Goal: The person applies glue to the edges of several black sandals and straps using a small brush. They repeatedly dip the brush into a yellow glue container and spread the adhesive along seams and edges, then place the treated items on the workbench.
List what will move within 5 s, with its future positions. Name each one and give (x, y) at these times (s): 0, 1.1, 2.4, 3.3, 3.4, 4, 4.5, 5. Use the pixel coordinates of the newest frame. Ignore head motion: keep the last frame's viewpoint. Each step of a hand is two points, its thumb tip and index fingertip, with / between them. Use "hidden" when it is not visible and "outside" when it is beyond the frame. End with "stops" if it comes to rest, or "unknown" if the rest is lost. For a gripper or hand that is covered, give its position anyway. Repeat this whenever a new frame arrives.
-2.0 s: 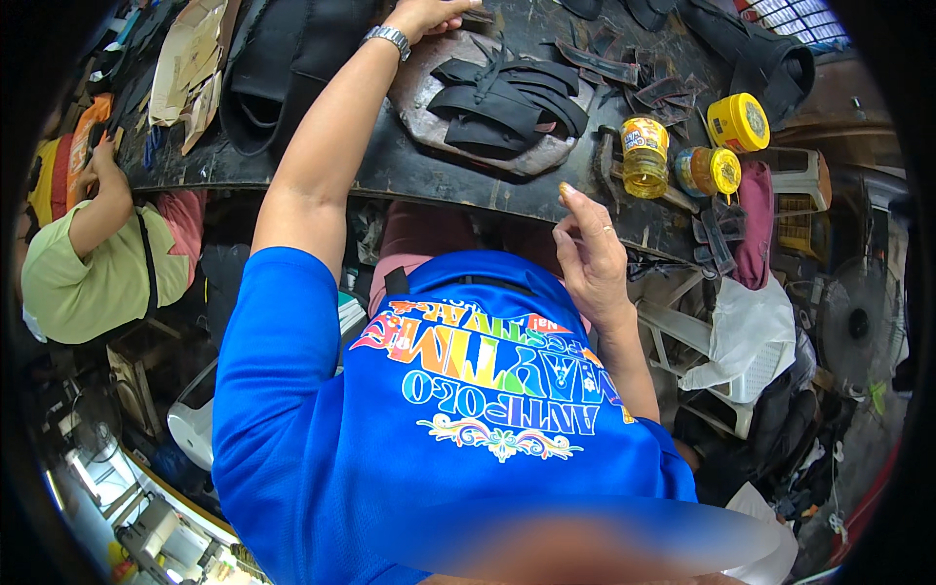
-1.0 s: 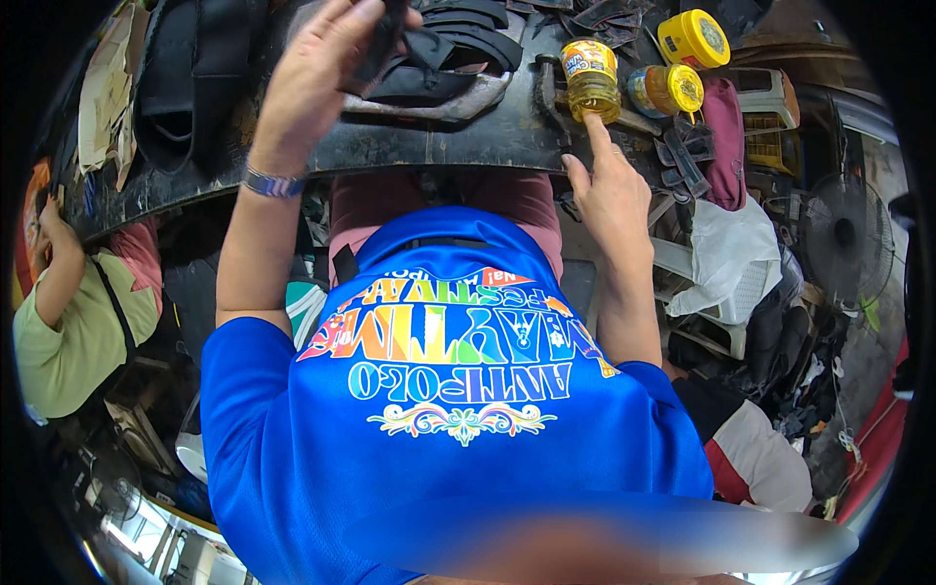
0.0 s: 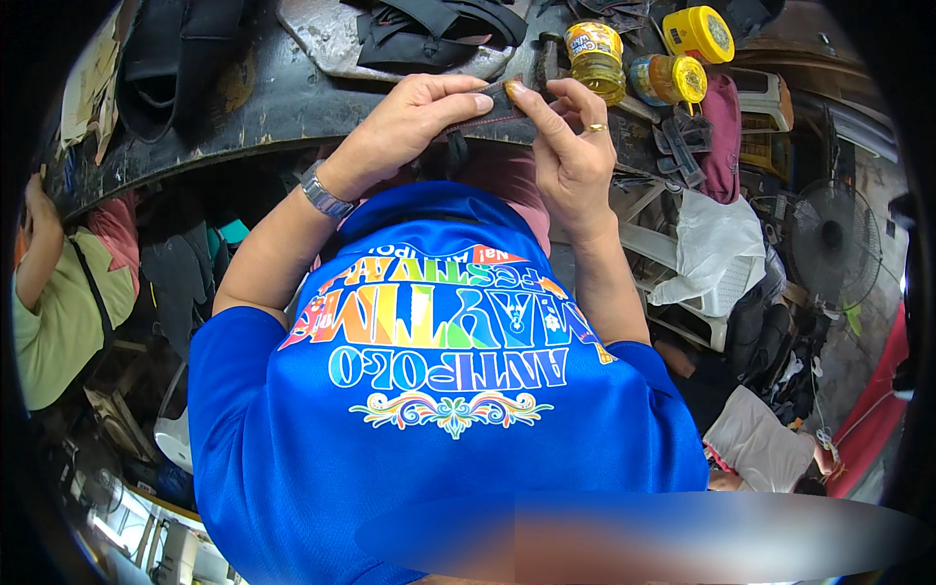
black strap with brown stitched edges: (475, 114) (470, 117) (449, 88) (437, 86) (434, 83) (391, 52) outside outside
left hand: (488, 104)/(504, 107) (478, 108)/(493, 117) (484, 103)/(493, 99) (475, 99)/(486, 82) (469, 94)/(481, 82) (433, 64)/(441, 54) outside outside
right hand: (541, 129)/(515, 92) (542, 140)/(525, 111) (573, 124)/(588, 89) (530, 145)/(501, 104) (521, 153)/(490, 127) (517, 156)/(487, 133) (507, 151)/(498, 104) (496, 160)/(488, 109)

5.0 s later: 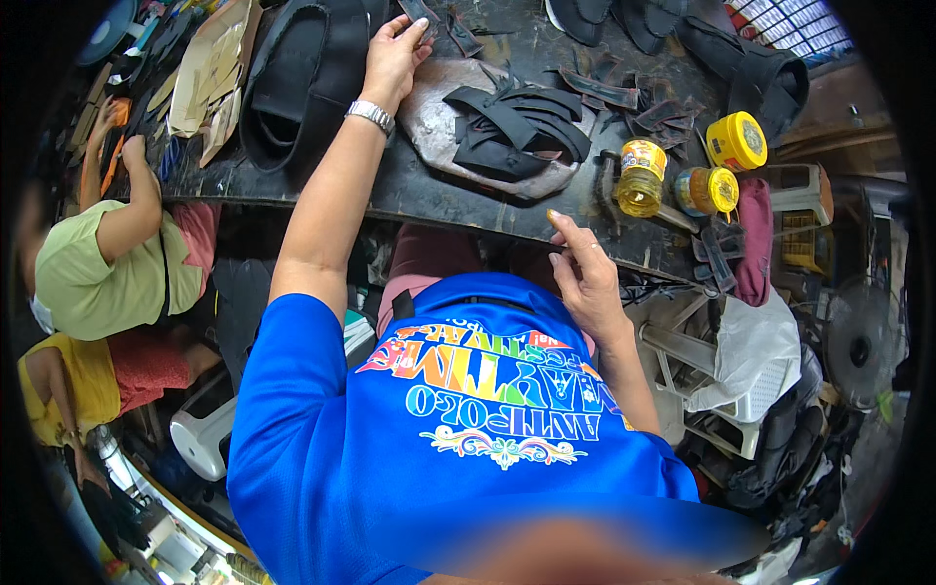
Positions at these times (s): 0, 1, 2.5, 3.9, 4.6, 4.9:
black strap with brown stitched edges: hidden hidden (531, 238) (523, 192) (517, 199) (514, 200)
left hand: (427, 23)/(416, 17) (495, 77)/(510, 65) (548, 226)/(564, 230) (548, 215)/(557, 218) (549, 212)/(550, 203) (544, 212)/(550, 203)
right hand: (554, 261)/(552, 216) (608, 237)/(636, 199) (585, 252)/(560, 218) (615, 234)/(636, 197) (600, 257)/(578, 218) (593, 257)/(571, 217)

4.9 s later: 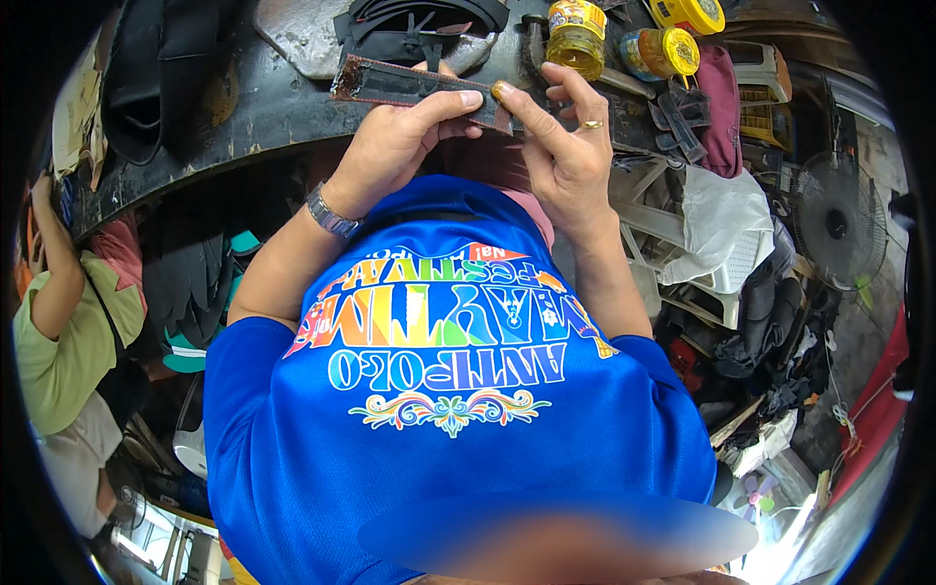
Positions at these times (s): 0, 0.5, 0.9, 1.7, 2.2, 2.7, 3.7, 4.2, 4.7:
black strap with brown stitched edges: (421, 88) (413, 81) (367, 46) outside outside hidden hidden hidden hidden
black strap with brown stitched edges: hidden hidden hidden hidden hidden hidden hidden (426, 78) (506, 166)
left hand: (462, 94)/(468, 83) (449, 90)/(464, 82) (416, 56)/(420, 47) outside outside outside outside (414, 88)/(426, 87) (478, 177)/(485, 158)
right hand: (535, 136)/(498, 93) (515, 155)/(493, 135) (513, 139)/(486, 111) (498, 138)/(490, 91) (501, 149)/(497, 99) (492, 145)/(496, 90) (503, 163)/(536, 104) (513, 154)/(598, 100) (514, 173)/(562, 114)

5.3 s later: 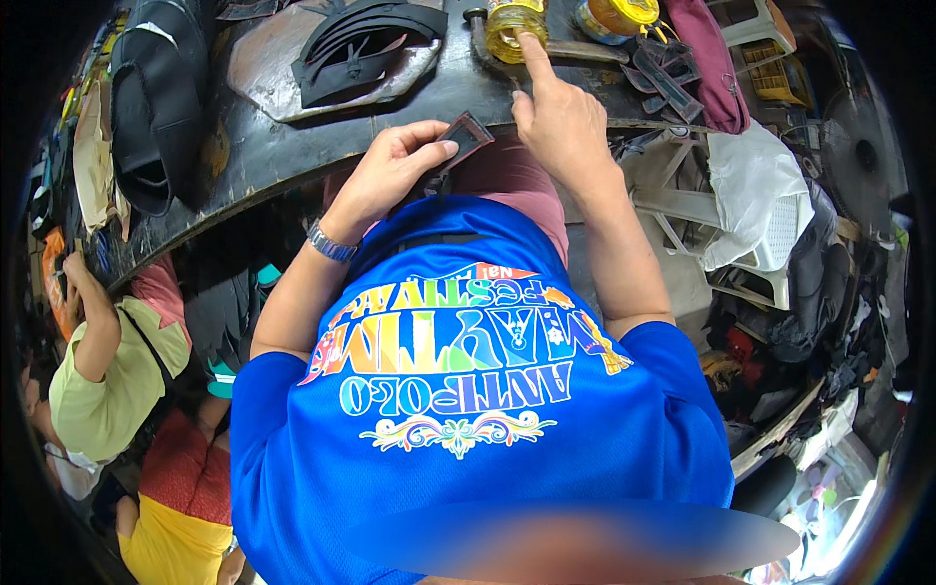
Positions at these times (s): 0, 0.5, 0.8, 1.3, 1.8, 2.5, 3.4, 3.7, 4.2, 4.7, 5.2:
black strap with brown stitched edges: (449, 151) (452, 144) (453, 158) (459, 156) (449, 165) (438, 100) (436, 160) (405, 129) (407, 118) stops
left hand: (452, 148)/(467, 144) (468, 137)/(479, 146) (473, 144)/(488, 149) (467, 152)/(485, 154) (456, 146)/(476, 151) (399, 73)/(435, 59) (460, 171)/(452, 170) (413, 124)/(412, 127) (419, 113)/(424, 106) (419, 118)/(424, 108) (423, 118)/(413, 122)
right hand: (522, 97)/(524, 35) (547, 112)/(525, 79) (524, 149)/(482, 126) (531, 153)/(490, 122) (515, 167)/(475, 143) (463, 174)/(499, 75) (488, 120)/(515, 47) (514, 98)/(520, 40) (538, 120)/(506, 94) (504, 152)/(466, 125) (511, 145)/(467, 119)

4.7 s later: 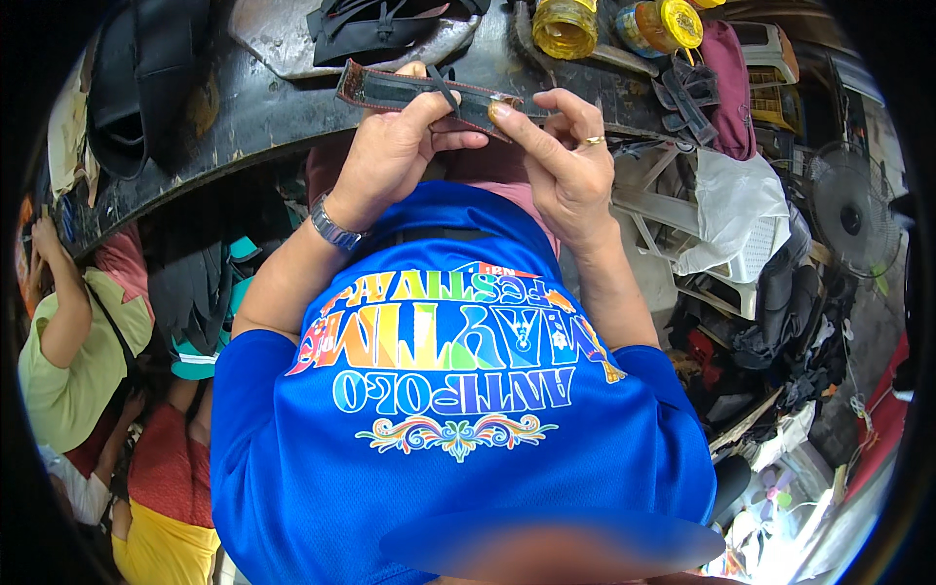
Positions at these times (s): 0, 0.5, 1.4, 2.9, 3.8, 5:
black strap with brown stitched edges: (427, 97) (424, 97) (404, 86) outside hidden hidden
black strap with brown stitched edges: hidden hidden hidden hidden outside (486, 101)
left hand: (445, 95)/(451, 86) (449, 96)/(437, 98) (435, 92)/(432, 83) outside outside (505, 93)/(520, 89)
right hand: (525, 144)/(499, 112) (531, 138)/(500, 105) (512, 153)/(481, 125) (470, 91)/(474, 44) (532, 95)/(565, 41) (561, 105)/(539, 64)

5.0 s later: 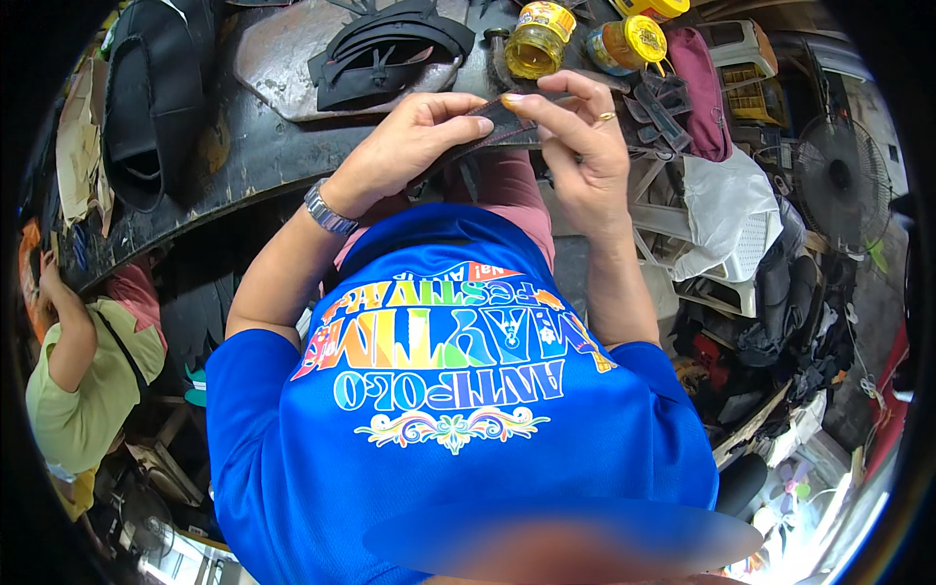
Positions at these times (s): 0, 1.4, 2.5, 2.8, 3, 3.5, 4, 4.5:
black strap with brown stitched edges: (471, 135) (444, 129) (432, 114) (437, 104) (433, 98) (419, 99) stops
left hand: (487, 126)/(501, 120) (455, 114)/(470, 117) (443, 131)/(456, 104) (450, 113)/(461, 102) (453, 105)/(460, 92) (445, 106)/(447, 91) (440, 110)/(449, 93) (438, 112)/(450, 95)
right hand: (538, 132)/(513, 99) (526, 171)/(494, 158) (514, 106)/(526, 52) (534, 104)/(532, 77) (564, 108)/(543, 83) (520, 142)/(489, 102) (513, 148)/(487, 110) (513, 151)/(485, 115)

